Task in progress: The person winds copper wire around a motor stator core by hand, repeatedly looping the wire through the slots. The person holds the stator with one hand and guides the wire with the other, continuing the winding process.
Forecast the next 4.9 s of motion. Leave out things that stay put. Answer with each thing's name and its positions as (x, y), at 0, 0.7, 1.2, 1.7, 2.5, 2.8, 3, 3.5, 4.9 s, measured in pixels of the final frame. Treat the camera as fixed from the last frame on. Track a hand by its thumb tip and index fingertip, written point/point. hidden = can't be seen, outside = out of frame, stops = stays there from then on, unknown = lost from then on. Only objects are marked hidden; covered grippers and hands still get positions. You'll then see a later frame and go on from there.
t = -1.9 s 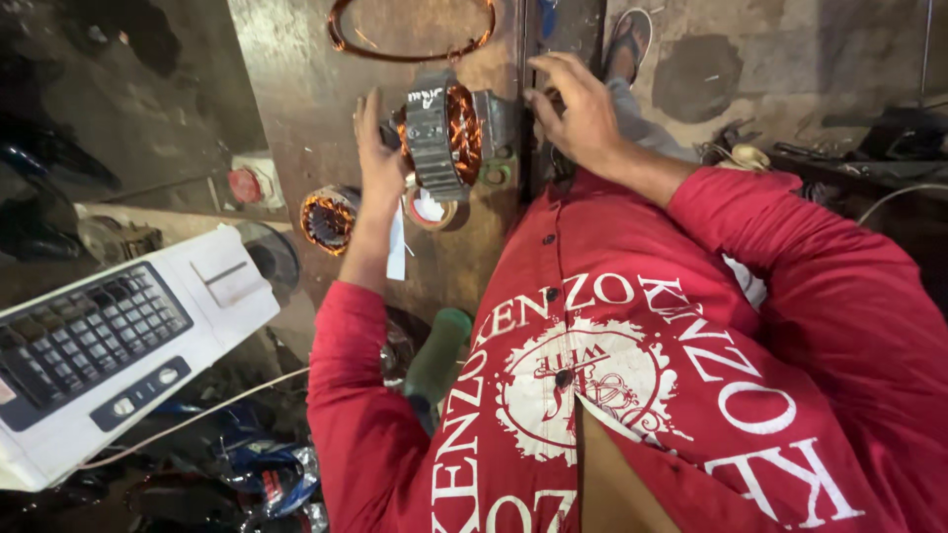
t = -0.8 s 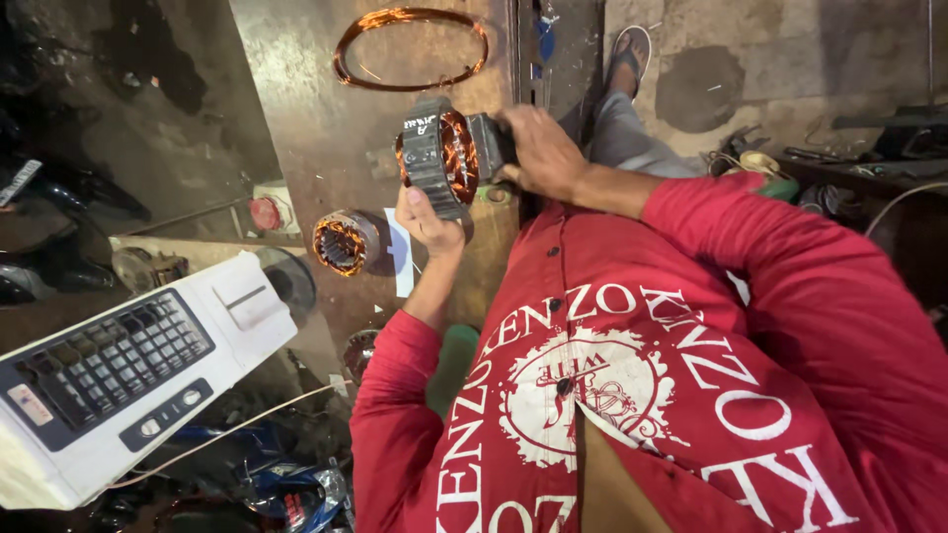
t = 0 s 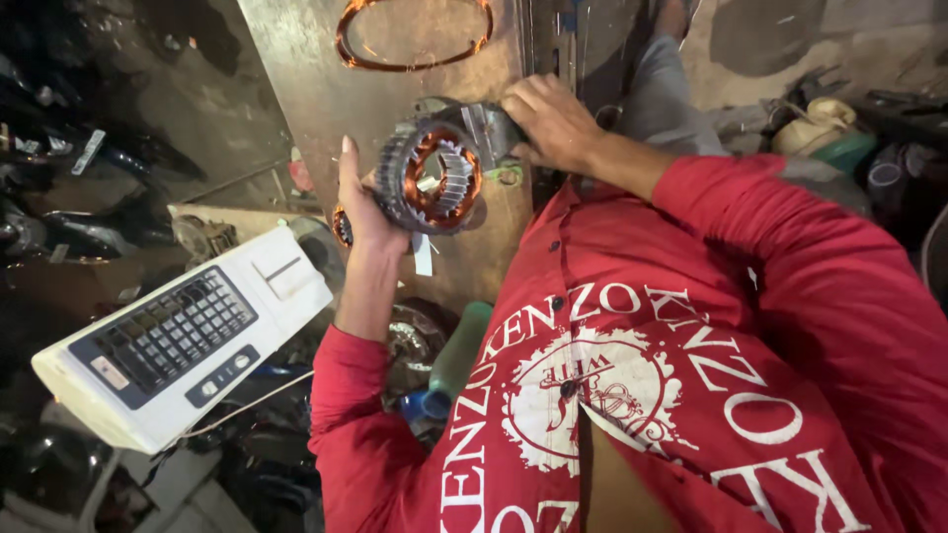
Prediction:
large grey ribbed motor stator: (430, 178) (440, 171) (447, 175) (445, 177) (406, 173) stops
loop of copper wire: (415, 27) (415, 27) (415, 27) (415, 27) (415, 27) (371, 61) (378, 62) (402, 76) (494, 19)
left hand: (343, 145)/(409, 146) (398, 133)/(425, 141) (403, 132)/(431, 147) (406, 135)/(428, 152) (333, 162)/(353, 161) (302, 207)/(310, 199) (309, 233)/(297, 224) (470, 241)/(465, 227) (499, 71)/(511, 54)
right hand: (512, 159)/(500, 105) (529, 154)/(523, 105) (554, 183)/(527, 118) (523, 136)/(536, 113) (518, 10)/(499, 5) (434, 33)/(432, 22) (424, 91)/(430, 74) (445, 59)/(447, 62) (363, 39)/(365, 39)

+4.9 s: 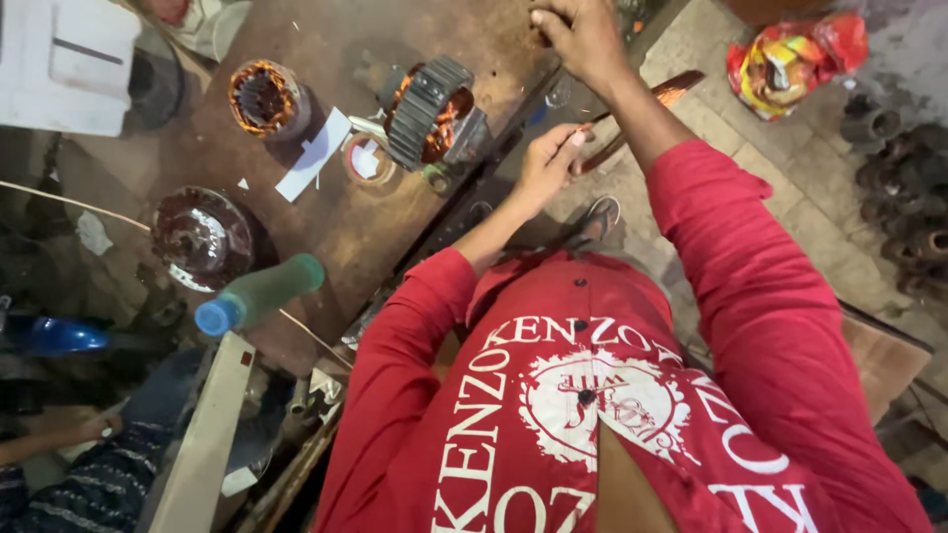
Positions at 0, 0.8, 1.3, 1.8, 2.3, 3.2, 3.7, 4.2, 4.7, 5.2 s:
loop of copper wire: (637, 118) (653, 254) (649, 284) (664, 259) (662, 256) (689, 196) (674, 218) (667, 185) (596, 195) (590, 201)
left hand: (581, 141)/(591, 138) (650, 253)/(656, 250) (634, 276)/(636, 272) (628, 247)/(635, 249) (622, 214)/(622, 230) (647, 227)/(634, 193) (643, 260)/(656, 215) (625, 188)/(654, 174) (527, 165)/(540, 176) (528, 176)/(546, 177)
right hand: (538, 15)/(534, 15) (660, 255)/(657, 227) unknown

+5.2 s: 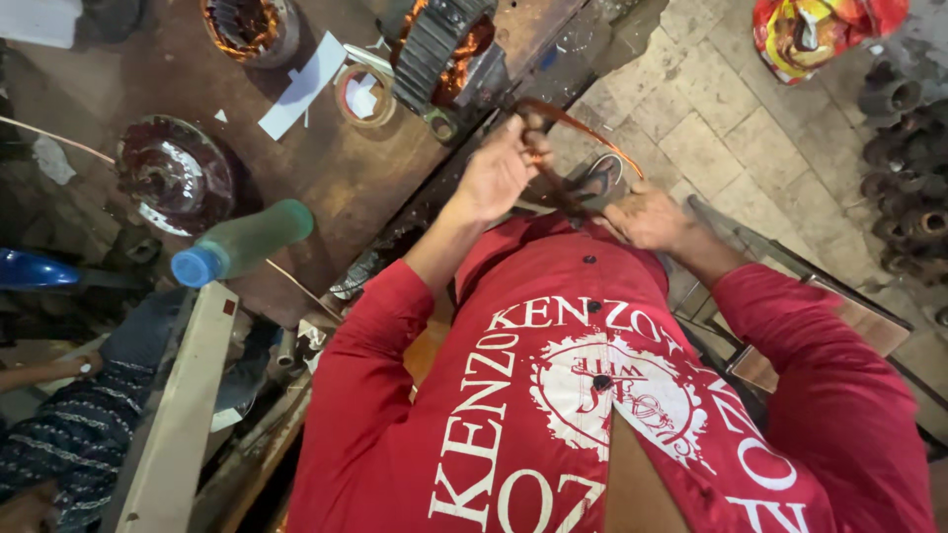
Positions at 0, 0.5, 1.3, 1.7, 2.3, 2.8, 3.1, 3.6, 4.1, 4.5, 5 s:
large grey ribbed motor stator: (441, 47) (441, 47) (441, 47) (441, 47) (441, 47) (441, 47) (497, 43) (559, 77) (585, 96) (591, 97) (575, 95)
loop of copper wire: (578, 160) (574, 142) (488, 167) (475, 153) (457, 145) (510, 88) (504, 79) (544, 131) (552, 177) (564, 171) (551, 165)
left hand: (514, 128)/(534, 130) (554, 153)/(571, 161) (491, 162)/(492, 183) (453, 139)/(459, 165) (427, 139)/(425, 138) outside (441, 45)/(447, 44) (463, 60)/(466, 63) (472, 59)/(484, 54) (492, 63)/(494, 49) (470, 39)/(479, 26)
right hand: (598, 224)/(619, 222) (585, 230)/(594, 221) (498, 227)/(484, 152) (499, 167)/(475, 129) (472, 209)/(482, 145) (483, 135)/(520, 91) (489, 128)/(521, 74) (551, 101)/(558, 79) (567, 101)/(572, 83) (560, 94)/(568, 84) (561, 102)/(564, 84)

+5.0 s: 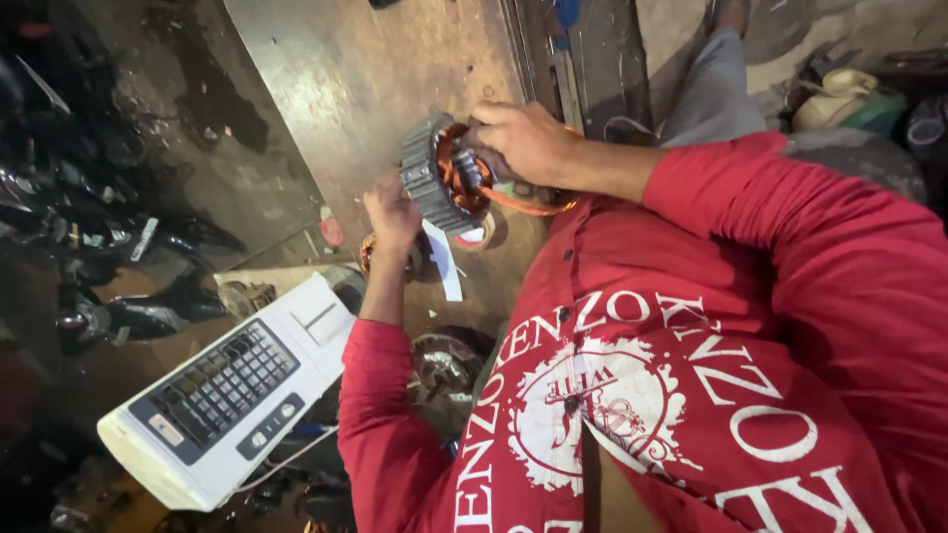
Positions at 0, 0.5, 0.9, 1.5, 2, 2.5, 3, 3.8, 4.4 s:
loop of copper wire: (530, 181) (535, 181) (525, 196) (540, 182) (536, 177) (528, 183) (495, 194) (460, 221) (460, 221)
left hand: (422, 178)/(416, 169) (437, 170)/(404, 124) (438, 172)/(424, 137) (436, 171)/(410, 132) (436, 169)/(431, 164) (420, 163)/(410, 157) (460, 242)/(459, 225) (451, 247)/(439, 234) (459, 246)/(444, 215)
right hand: (482, 148)/(471, 138) (471, 148)/(468, 133) (478, 149)/(472, 131) (484, 150)/(487, 139) (478, 150)/(481, 140) (480, 139)/(467, 129) (522, 142)/(508, 127) (479, 258)/(457, 235) (479, 241)/(458, 226)

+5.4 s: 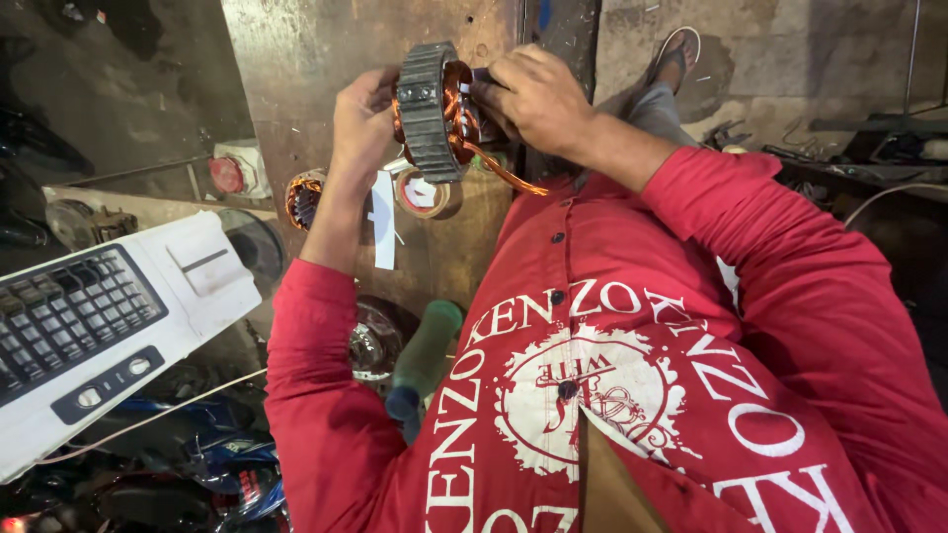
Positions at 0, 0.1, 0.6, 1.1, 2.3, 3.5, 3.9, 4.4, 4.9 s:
large grey ribbed motor stator: (434, 113) (435, 107) (438, 110) (437, 102) (449, 99) (434, 117) (438, 108) (444, 109) (431, 114)
loop of copper wire: (507, 166) (507, 166) (507, 166) (517, 164) (550, 123) (556, 88) (562, 89) (566, 92) (549, 99)
left hand: (413, 97)/(408, 69) (420, 91)/(414, 66) (418, 85)/(423, 75) (433, 98)/(428, 68) (409, 132)/(412, 116) (438, 134)/(434, 117) (443, 128)/(434, 111) (424, 130)/(425, 109) (418, 138)/(416, 109)
right hand: (490, 105)/(477, 88) (491, 104)/(478, 89) (494, 108)/(475, 86) (491, 97)/(488, 89) (504, 197)/(516, 153) (472, 128)/(466, 112) (480, 123)/(477, 110) stops

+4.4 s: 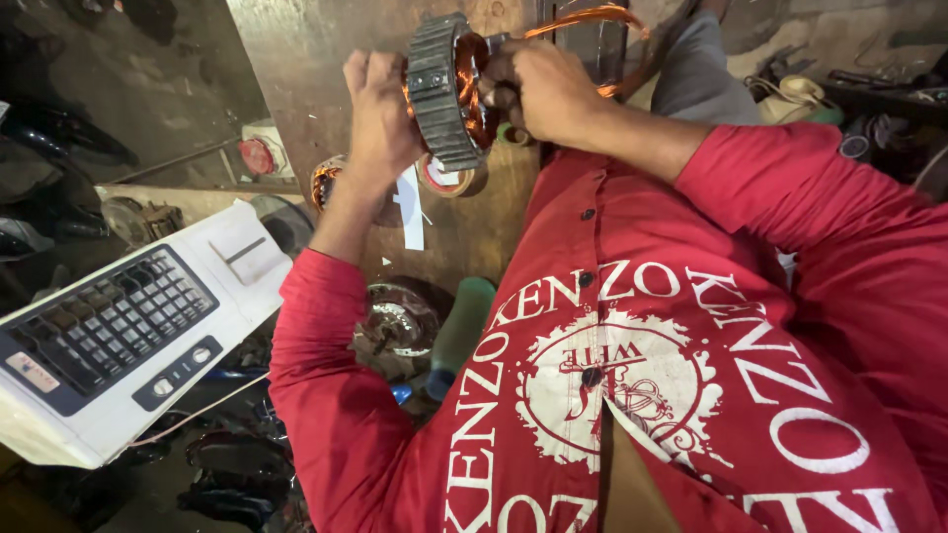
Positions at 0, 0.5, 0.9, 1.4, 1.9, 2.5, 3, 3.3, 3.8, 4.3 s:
large grey ribbed motor stator: (449, 92) (433, 100) (425, 103) (425, 103) (425, 103) (425, 103) (449, 89) (454, 91) (456, 96) (454, 102)
loop of copper wire: (588, 52) (574, 60) (561, 46) (562, 50) (575, 58) stops
small white insulation paper piece: hidden hidden hidden hidden (477, 182) (493, 186) (491, 89) (495, 91) (491, 87) hidden
left hand: (436, 109)/(435, 87) (430, 118)/(425, 87) (435, 170)/(436, 154) (440, 163)/(440, 152) (470, 187)/(457, 169) (487, 198)/(480, 179) (439, 101)/(385, 54) (452, 111)/(439, 76) (453, 113)/(441, 80) (467, 119)/(408, 54)
right hand: (494, 96)/(488, 87) (494, 99)/(486, 85) (542, 92)/(523, 78) (547, 94)/(525, 83) (511, 181)/(489, 158) (512, 185)/(501, 171) (508, 100)/(504, 84) (512, 107)/(508, 91) (505, 90)/(510, 82) (527, 122)/(527, 116)

